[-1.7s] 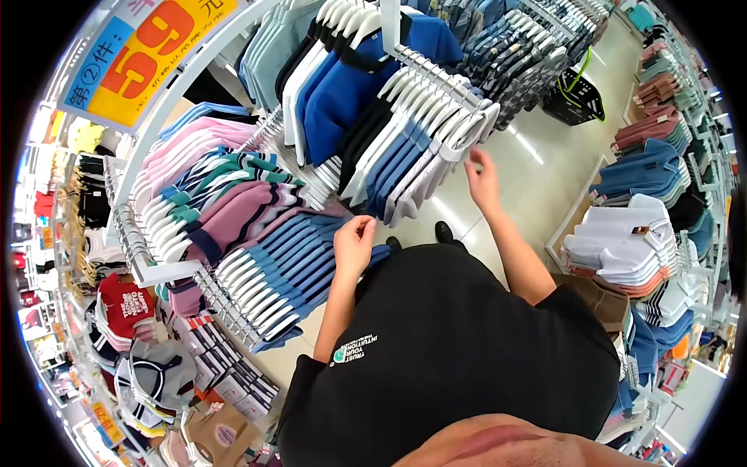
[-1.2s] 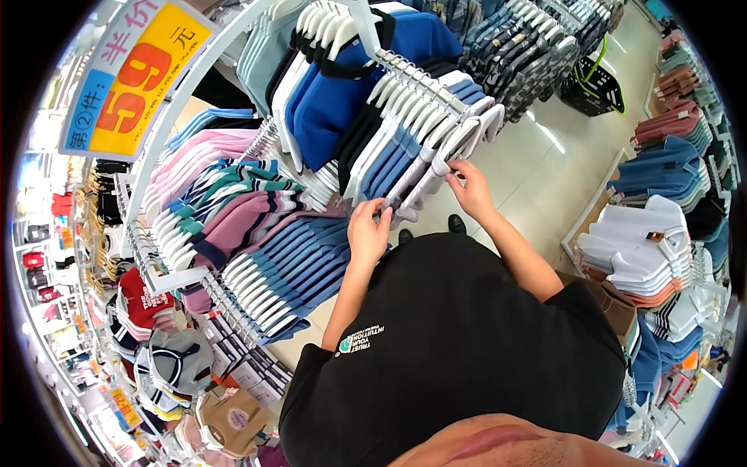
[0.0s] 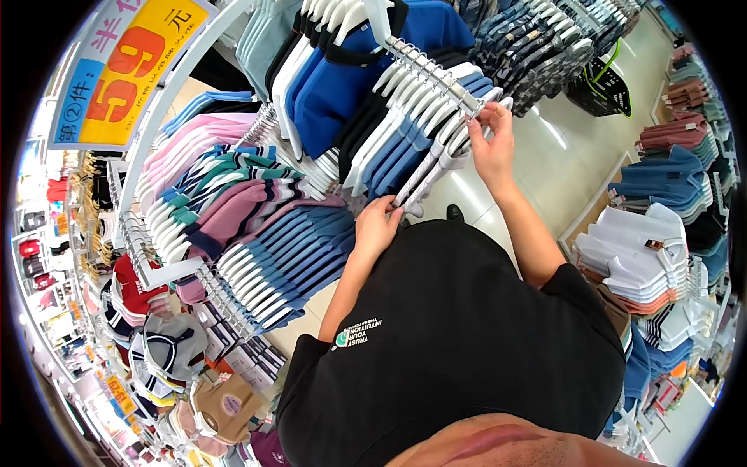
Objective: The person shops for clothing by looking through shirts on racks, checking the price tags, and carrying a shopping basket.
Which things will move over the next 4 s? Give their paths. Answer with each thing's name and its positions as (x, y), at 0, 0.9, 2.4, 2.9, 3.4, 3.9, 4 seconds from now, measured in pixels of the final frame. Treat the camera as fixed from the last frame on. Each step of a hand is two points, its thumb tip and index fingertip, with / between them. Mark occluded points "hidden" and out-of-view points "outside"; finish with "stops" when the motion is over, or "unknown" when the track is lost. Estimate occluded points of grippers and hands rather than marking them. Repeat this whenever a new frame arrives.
right hand: (470, 121)/(483, 106) (464, 119)/(468, 106) stops

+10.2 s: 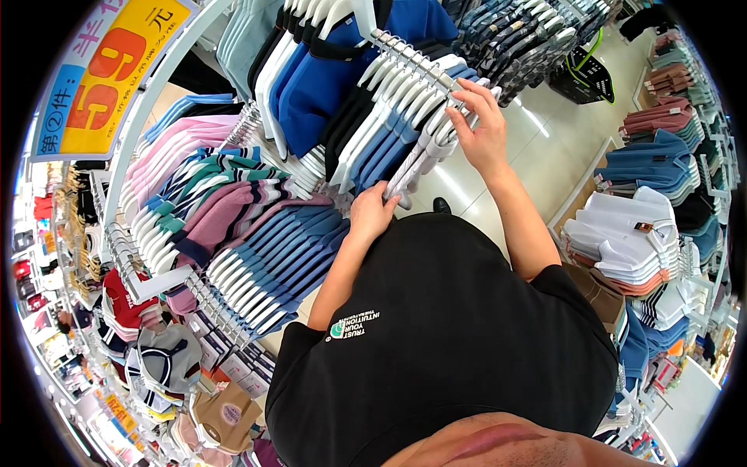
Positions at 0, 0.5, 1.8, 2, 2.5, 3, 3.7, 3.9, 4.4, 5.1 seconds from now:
light lavender-gray T-shirt on a white hanger: (434, 149) (434, 149) (435, 150) (435, 150) (438, 153) (448, 141) (446, 136) (437, 157) (447, 157) (454, 173)
right hand: (452, 109)/(458, 95) (451, 109)/(458, 94) (451, 109)/(458, 95) (451, 109)/(457, 94) (463, 115)/(475, 90) (475, 150)/(482, 128) (450, 137)/(452, 130) (459, 135)/(457, 130) (466, 135)/(467, 139) (465, 128)/(459, 130)

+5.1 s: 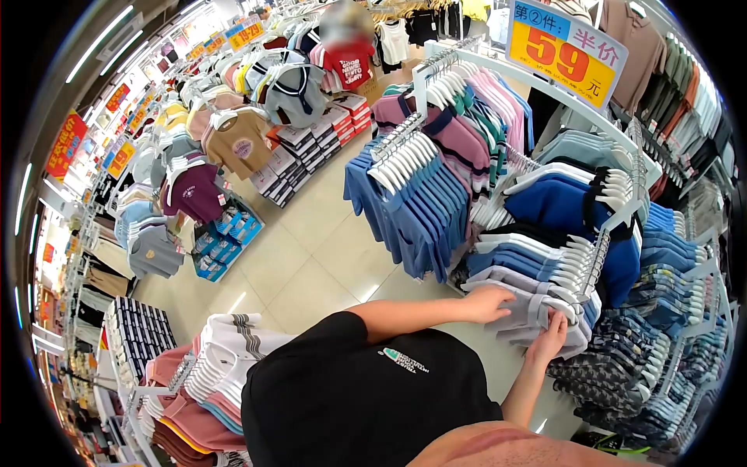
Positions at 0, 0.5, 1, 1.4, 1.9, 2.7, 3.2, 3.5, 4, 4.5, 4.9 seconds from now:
light lavender-gray T-shirt on a white hanger: (526, 315) (531, 310) (516, 295) (511, 298) (516, 304) (515, 307) (515, 305) (511, 310) stops
left hand: (506, 314)/(512, 299) (527, 327)/(534, 312) (533, 331)/(530, 335) (517, 338)/(513, 339) (521, 342)/(516, 346) (537, 346)/(532, 348) (547, 345)/(540, 348) (536, 344)/(534, 344) (534, 346)/(532, 345) (548, 317)/(550, 312) (539, 318)/(535, 310)
right hand: (559, 315)/(556, 312) (550, 325)/(553, 321) (541, 312)/(540, 307) (524, 320)/(522, 314) (531, 331)/(529, 326) (546, 339)/(545, 338) (557, 340)/(554, 337) (548, 356)/(544, 352) (537, 343)/(545, 332) (533, 354)/(539, 343) (535, 358)/(539, 349)

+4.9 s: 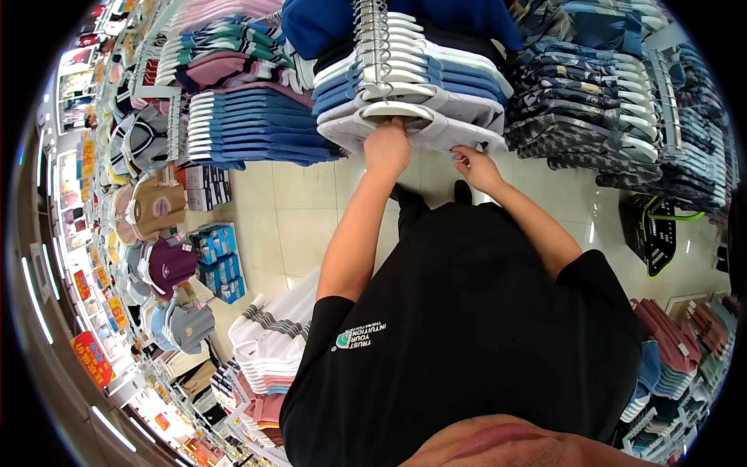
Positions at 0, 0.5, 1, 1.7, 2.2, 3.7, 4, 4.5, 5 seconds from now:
light lavender-gray T-shirt on a white hanger: (414, 131) (424, 131) (411, 130) (419, 153) (425, 147) (413, 128) stops
left hand: (404, 129)/(397, 124) (412, 149)/(401, 125) (409, 213)/(400, 199) (441, 204)/(431, 181) (449, 199)/(449, 193) (408, 265)/(407, 267) (391, 256)/(393, 259) (379, 240)/(381, 243) (353, 214)/(353, 215)
right hand: (458, 165)/(456, 152) (505, 129)/(518, 119) (469, 139)/(475, 129) (449, 192)/(447, 180) (474, 167)/(472, 158) (495, 204)/(497, 202) (473, 174)/(473, 176) (476, 201)/(478, 201) (457, 200)/(460, 201)

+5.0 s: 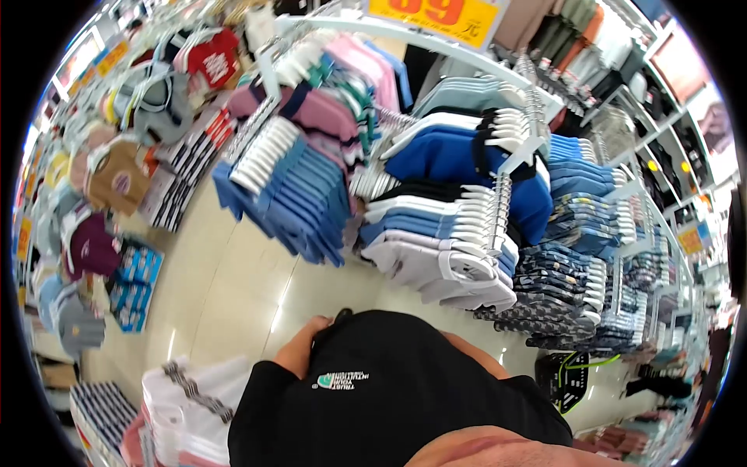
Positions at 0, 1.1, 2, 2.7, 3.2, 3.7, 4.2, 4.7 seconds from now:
left hand: (331, 324)/(328, 325) (417, 302)/(407, 301) (374, 269)/(369, 268) (364, 270)/(366, 266) (365, 269)/(366, 276) (371, 273)/(368, 270) (395, 303)/(384, 293) (377, 287)/(366, 278)
right hand: (432, 341)/(432, 343) (367, 289)/(372, 291) (359, 270)/(364, 272) stops

